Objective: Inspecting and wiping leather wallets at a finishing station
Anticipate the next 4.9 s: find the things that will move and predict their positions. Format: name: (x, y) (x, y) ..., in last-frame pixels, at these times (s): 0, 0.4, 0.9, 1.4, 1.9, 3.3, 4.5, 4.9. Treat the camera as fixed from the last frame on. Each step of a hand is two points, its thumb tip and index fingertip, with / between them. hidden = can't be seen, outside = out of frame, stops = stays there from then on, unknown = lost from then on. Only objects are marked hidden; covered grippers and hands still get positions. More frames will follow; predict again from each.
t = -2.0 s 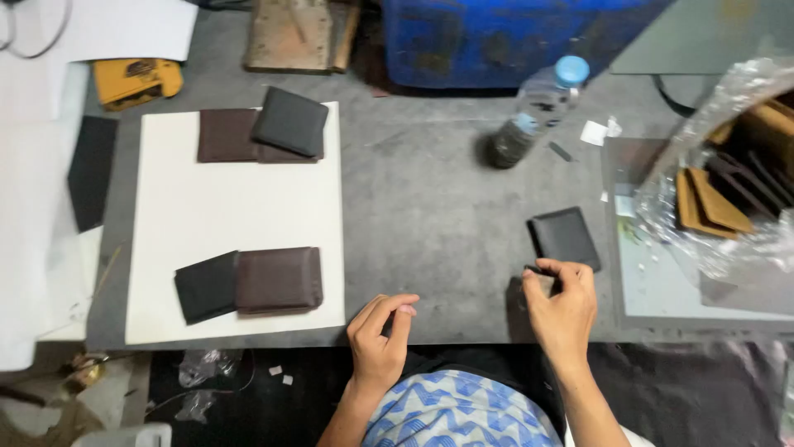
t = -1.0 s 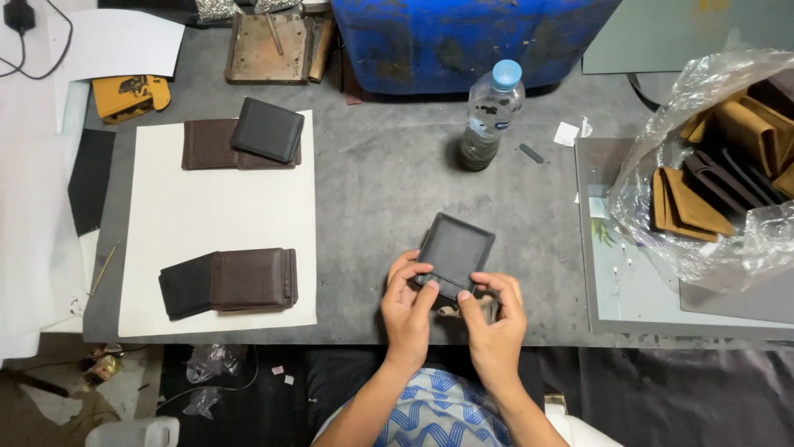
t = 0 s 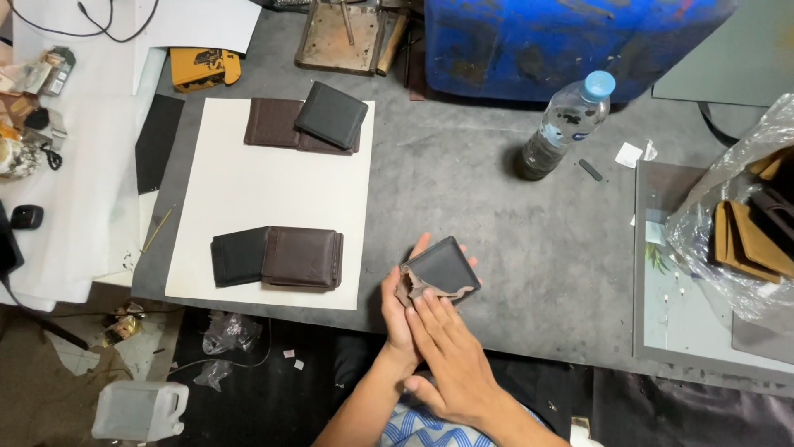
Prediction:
black leather bifold wallet: (442, 268) (440, 270) (445, 274) (437, 265) (433, 259) (417, 266) (412, 283) (416, 280)
slim black card holder: hidden hidden hidden hidden hidden (381, 284) (397, 300) (402, 299)
small brown wiping rag: (424, 289) (400, 279) (405, 240) (404, 278) (419, 284) (413, 296) (442, 254) (451, 241)
left hand: (398, 266)/(428, 234) (376, 268)/(422, 237) (384, 263)/(430, 237) (375, 256)/(422, 224) (374, 260)/(418, 233) (362, 266)/(403, 229) (370, 268)/(415, 232) (370, 265)/(418, 234)
right hand: (409, 384)/(408, 312) (402, 369)/(398, 300) (407, 323)/(407, 260) (414, 370)/(399, 304) (421, 361)/(417, 314) (423, 360)/(412, 322) (440, 329)/(436, 285) (442, 308)/(447, 266)

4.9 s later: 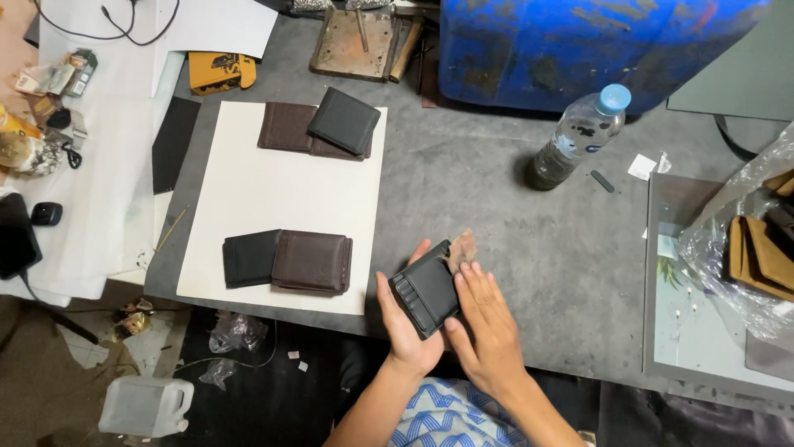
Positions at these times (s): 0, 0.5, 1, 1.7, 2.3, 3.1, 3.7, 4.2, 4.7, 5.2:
black leather bifold wallet: (426, 288) (446, 287) (428, 288) (424, 302) (422, 274) (437, 287) (417, 261) (435, 271) (428, 275) (430, 268)
slim black card holder: (411, 307) hidden hidden hidden (435, 300) (457, 331) (530, 264) stops
small brown wiping rag: (462, 251) (469, 275) (455, 266) (456, 292) (472, 307) (476, 322) (558, 300) (480, 275) (473, 285) (448, 301)
left hand: (380, 272)/(428, 242) (421, 266)/(420, 272) (427, 279)/(418, 289) (411, 297)/(393, 287) (409, 269)/(401, 241) (433, 280)/(437, 247) (380, 249)/(400, 220) (415, 268)/(417, 234) (406, 270)/(417, 240) (402, 268)/(413, 241)
right hand: (451, 317)/(457, 276) (471, 315)/(481, 293) (463, 301)/(469, 277) (451, 315)/(460, 297) (443, 314)/(468, 287) (446, 333)/(463, 322) (555, 299)/(556, 282) (497, 282)/(495, 277) (460, 320)/(460, 293) (433, 352)/(429, 315)

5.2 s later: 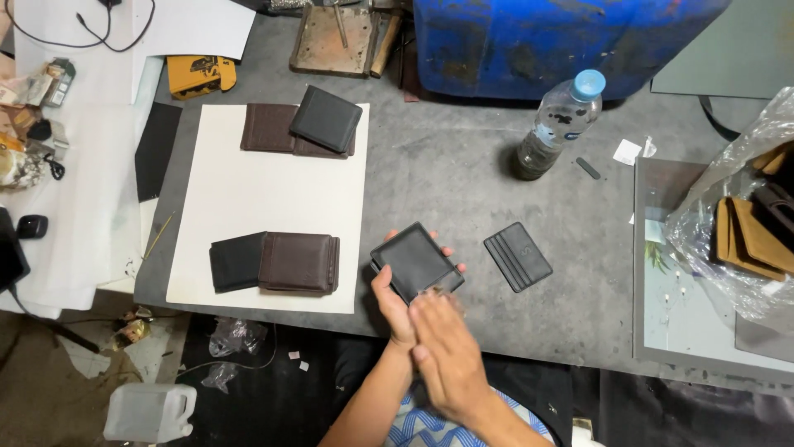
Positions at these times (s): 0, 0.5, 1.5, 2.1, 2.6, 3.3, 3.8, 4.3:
black leather bifold wallet: (416, 262) (408, 261) (417, 265) (412, 267) (427, 259) (409, 283) (414, 277) (401, 264)
small brown wiping rag: (433, 294) (430, 285) (453, 285) (432, 273) (417, 295) (426, 255) (429, 244) (427, 308)
left hand: (387, 264)/(398, 235) (376, 263)/(388, 231) (390, 269)/(393, 232) (393, 242)/(415, 224) (386, 267)/(422, 231) (378, 271)/(418, 233) (397, 266)/(452, 232) (353, 253)/(385, 223)
right hand: (420, 347)/(414, 309) (425, 336)/(426, 299) (465, 278)/(452, 253) (429, 317)/(443, 263) (415, 377)/(419, 289) (401, 317)/(440, 246) (388, 358)/(404, 271) (441, 332)/(429, 311)

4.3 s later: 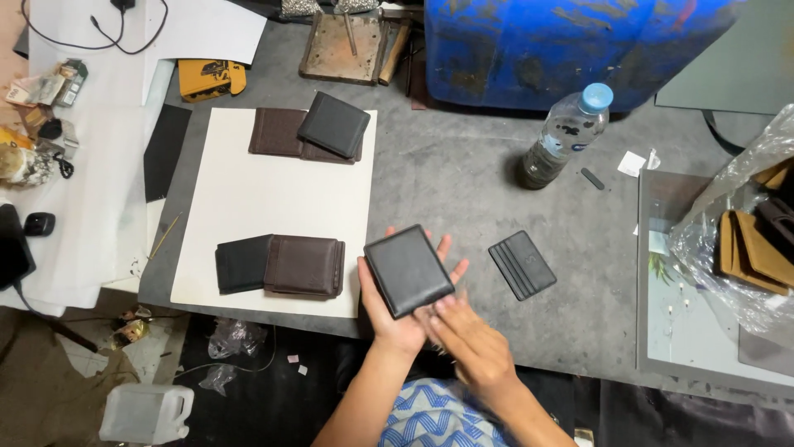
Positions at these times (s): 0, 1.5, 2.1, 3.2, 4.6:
black leather bifold wallet: (408, 271) (419, 293) (418, 280) (462, 265) (416, 271)
small brown wiping rag: (434, 315) (522, 316) (421, 295) (446, 236) (452, 253)
left hand: (361, 259)/(393, 230) (359, 273)/(422, 243) (367, 281)/(423, 253) (414, 268)/(471, 262) (400, 267)/(417, 233)
right hand: (448, 340)/(436, 319) (550, 325)/(520, 304) (422, 344)/(413, 327) (407, 335)/(427, 263) (397, 343)/(432, 277)

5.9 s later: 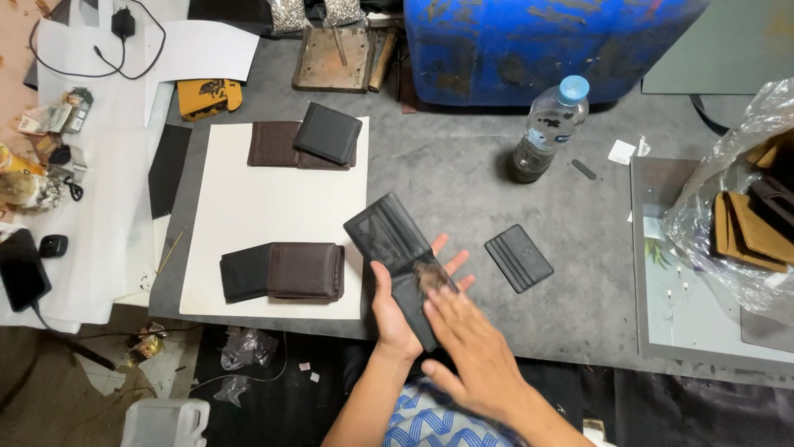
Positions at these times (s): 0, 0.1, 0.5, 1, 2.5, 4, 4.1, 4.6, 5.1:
black leather bifold wallet: (402, 264) (410, 263) (417, 273) (427, 265) (448, 266) (453, 297) (440, 291) (437, 292) (430, 286)
small brown wiping rag: (433, 277) (451, 247) (447, 274) (436, 285) (443, 275) (482, 256) (457, 290) (451, 282) (458, 296)
left hand: (375, 263)/(443, 241) (390, 267)/(463, 253) (392, 266)/(460, 248) (402, 267)/(471, 250) (422, 257)/(476, 259) (468, 302)/(415, 223) (445, 285)/(394, 216) (435, 285)/(392, 221) (424, 275)/(379, 220)
right hand: (424, 365)/(424, 303) (420, 336)/(431, 275) (459, 299)/(451, 278) (447, 312)/(432, 288) (437, 300)/(422, 298) (480, 262)/(474, 254) (472, 293)/(457, 282) (466, 283)/(449, 275) (478, 300)/(454, 284)

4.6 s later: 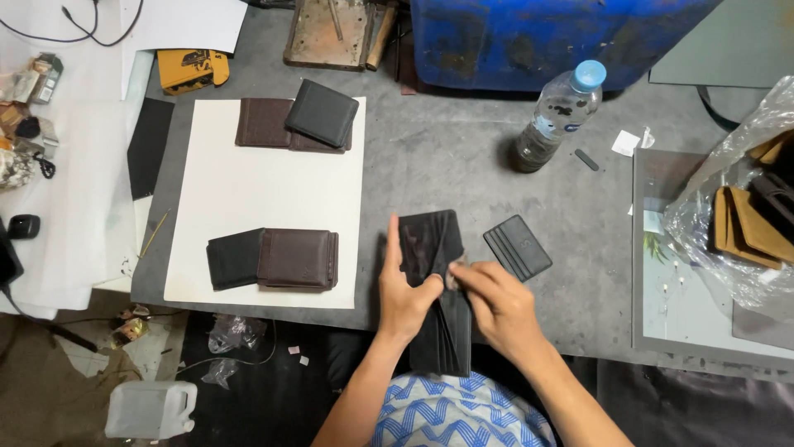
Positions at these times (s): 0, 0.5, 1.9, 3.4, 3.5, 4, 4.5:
black leather bifold wallet: (437, 288) (429, 282) (444, 298) (437, 312) (439, 309) (440, 309) (422, 288)
small brown wiping rag: (452, 278) (458, 292) (474, 259) (474, 320) (477, 314) (459, 262) (467, 348)
left hand: (435, 281)/(391, 213) (423, 270)/(378, 211) (440, 299)/(407, 229) (434, 288)/(406, 230) (429, 286)/(403, 228) (433, 291)/(398, 220) (415, 276)/(358, 222)
right hand: (466, 279)/(450, 270) (478, 297)/(454, 280) (465, 250)/(465, 247) (466, 310)/(474, 310) (468, 304)/(474, 298) (453, 258)/(468, 263) (466, 357)/(494, 349)

